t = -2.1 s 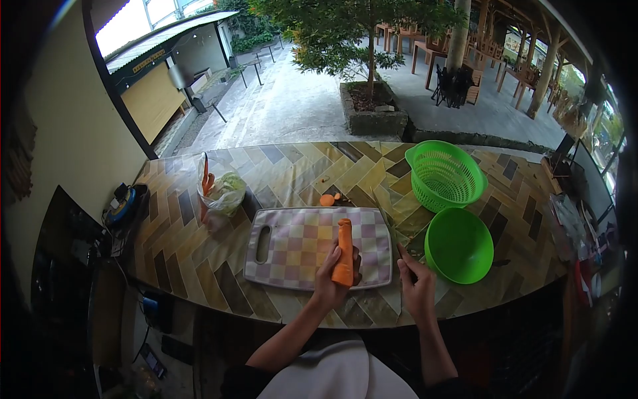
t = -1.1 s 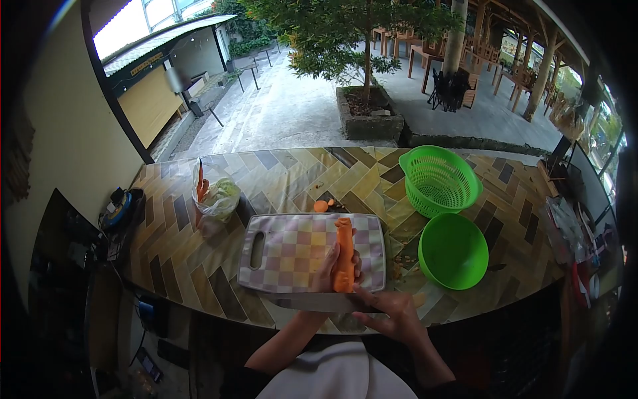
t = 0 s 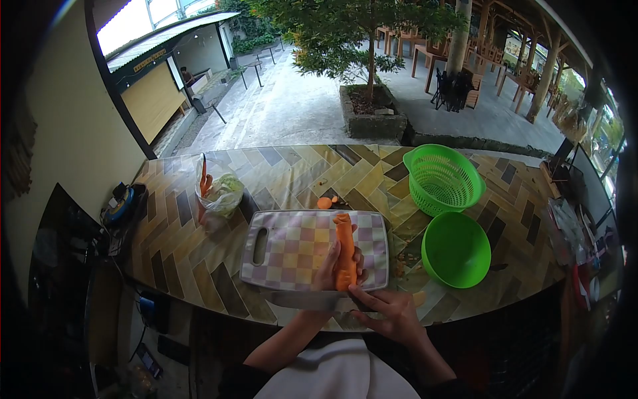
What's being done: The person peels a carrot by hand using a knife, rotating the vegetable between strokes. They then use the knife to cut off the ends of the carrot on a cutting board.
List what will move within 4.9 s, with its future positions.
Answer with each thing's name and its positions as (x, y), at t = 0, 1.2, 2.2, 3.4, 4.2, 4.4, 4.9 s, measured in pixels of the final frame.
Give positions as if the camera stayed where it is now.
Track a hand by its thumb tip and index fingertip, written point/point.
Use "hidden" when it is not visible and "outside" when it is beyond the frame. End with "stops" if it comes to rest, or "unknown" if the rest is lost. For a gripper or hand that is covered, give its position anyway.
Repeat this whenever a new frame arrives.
large orange carrot: (345, 253) (338, 248) (322, 242) (338, 250) (350, 254) (348, 254) (345, 252)
black-handled kitchen knife: (327, 300) (399, 254) (297, 287) (306, 288) (310, 280) (335, 261) (401, 252)
left hand: (333, 241)/(356, 229) (326, 236)/(345, 226) (313, 229)/(339, 224) (330, 239)/(350, 241) (337, 243)/(357, 249) (338, 238)/(357, 238) (338, 237)/(362, 237)
right hand: (355, 315)/(351, 286) (395, 266)/(405, 254) (321, 303)/(316, 273) (324, 305)/(325, 277) (331, 301)/(334, 272) (350, 283)/(356, 258) (395, 263)/(400, 259)

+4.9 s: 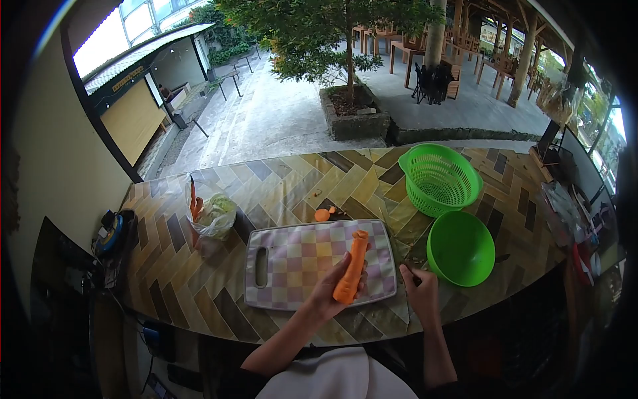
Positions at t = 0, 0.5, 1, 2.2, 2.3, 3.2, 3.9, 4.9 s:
large orange carrot: (353, 267) (353, 271) (357, 276) (358, 280) (359, 281) (356, 278) (360, 278) (357, 286)
black-handled kitchen knife: (407, 257) (403, 247) (336, 316) (326, 314) (325, 316) (320, 307) (325, 307) (331, 298)
left hand: (344, 253)/(368, 249) (345, 258)/(367, 253) (346, 264)/(367, 262) (349, 268)/(366, 275) (349, 268)/(366, 274) (338, 273)/(352, 270) (342, 281)/(352, 272) (347, 272)/(361, 280)
right hand: (403, 270)/(407, 264) (411, 272)/(409, 258) (363, 331)/(358, 297) (355, 331)/(345, 304) (355, 331)/(345, 302) (347, 325)/(344, 296) (352, 327)/(353, 288) (357, 320)/(358, 284)

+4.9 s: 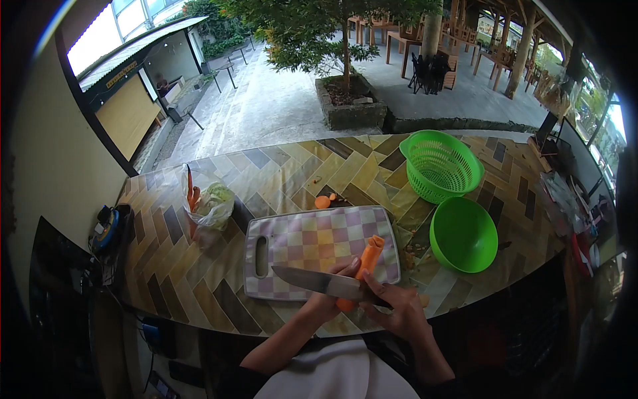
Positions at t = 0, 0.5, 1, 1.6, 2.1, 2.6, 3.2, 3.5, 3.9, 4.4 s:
large orange carrot: (362, 273) (365, 276) (366, 278) (369, 279) (370, 279) (370, 280) (372, 284) (371, 283) (376, 277) (375, 267)
black-handled kitchen knife: (336, 285) (340, 285) (341, 284) (349, 286) (348, 281) (352, 274) (360, 270) (362, 266) (376, 244) (424, 249)
left hand: (352, 259)/(366, 266) (356, 263)/(370, 270) (356, 263)/(371, 266) (359, 261)/(374, 268) (359, 262)/(374, 269) (359, 269)/(371, 272) (364, 281)/(374, 274) (363, 277)/(371, 271) (372, 263)/(383, 268) (373, 250)/(394, 254)
right hand: (363, 308)/(364, 270) (367, 308)/(368, 270) (368, 306)/(371, 268) (375, 308)/(385, 261) (376, 304)/(379, 266) (376, 298)/(380, 262) (384, 294)/(393, 254) (385, 290)/(391, 252) (392, 270)/(401, 241) (420, 259)/(418, 265)

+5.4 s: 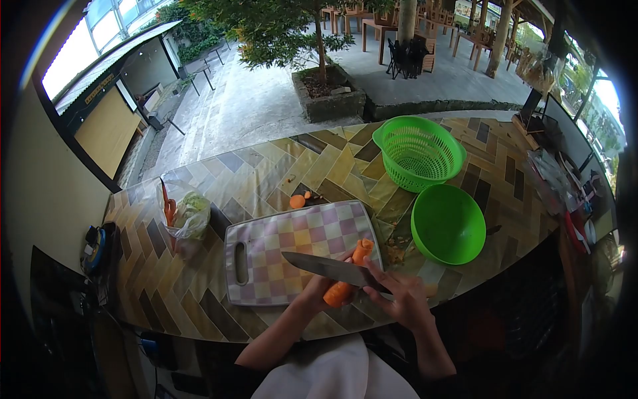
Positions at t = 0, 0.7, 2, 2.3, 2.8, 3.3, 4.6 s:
left hand: (344, 259)/(362, 249) (347, 267)/(358, 255) (335, 261)/(356, 255) (338, 259)/(361, 253) (340, 266)/(359, 272) stops
right hand: (367, 292)/(367, 257) (364, 287)/(363, 256) (364, 292)/(367, 258) (366, 295)/(364, 264) (364, 290)/(364, 261) (363, 287)/(371, 251) (370, 286)/(376, 247)

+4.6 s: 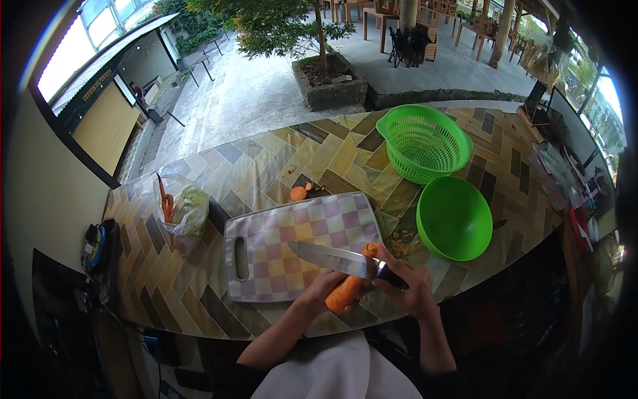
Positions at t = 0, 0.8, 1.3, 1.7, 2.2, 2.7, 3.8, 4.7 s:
black-handled kitchen knife: (350, 263) (352, 260) (356, 271) (357, 275) (353, 273) (352, 265) (400, 226) (352, 265)
left hand: (348, 265)/(365, 272) (350, 267)/(366, 271) (352, 268)/(368, 268) (348, 268)/(367, 259) (353, 272)/(364, 257) (353, 269)/(363, 268) (352, 256)/(367, 255) (348, 265)/(364, 272)
right hand: (374, 283)/(380, 244) (376, 280)/(381, 243) (383, 292)/(385, 251) (384, 294)/(384, 252) (379, 291)/(382, 251) (377, 287)/(382, 252) (403, 254)/(411, 232) (375, 285)/(376, 247)

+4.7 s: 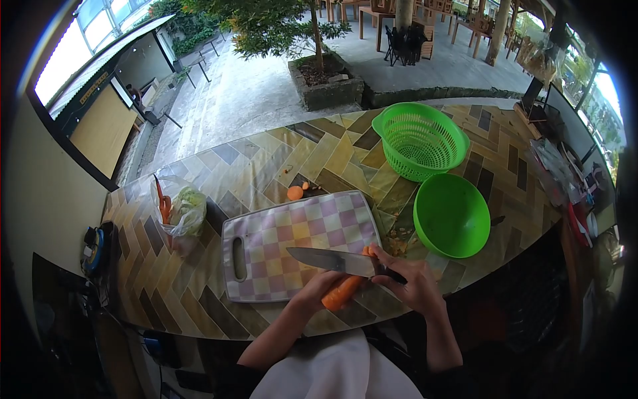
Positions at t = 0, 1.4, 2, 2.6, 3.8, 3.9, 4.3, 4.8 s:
black-handled kitchen knife: (349, 263) (372, 240) (351, 257) (377, 244) (358, 284) (359, 283) (361, 282) (359, 276)
left hand: (345, 264)/(362, 270) (347, 255)/(363, 258) (346, 261)/(360, 267) (348, 257)/(366, 264) (349, 276)/(370, 259) (350, 274)/(369, 259) (352, 276)/(370, 262) (353, 275)/(363, 263)
right hand: (372, 283)/(373, 245) (384, 266)/(394, 229) (367, 279)/(376, 239) (385, 268)/(393, 235) (384, 300)/(383, 256) (383, 299)/(383, 257) (386, 300)/(385, 261) (381, 295)/(385, 257)

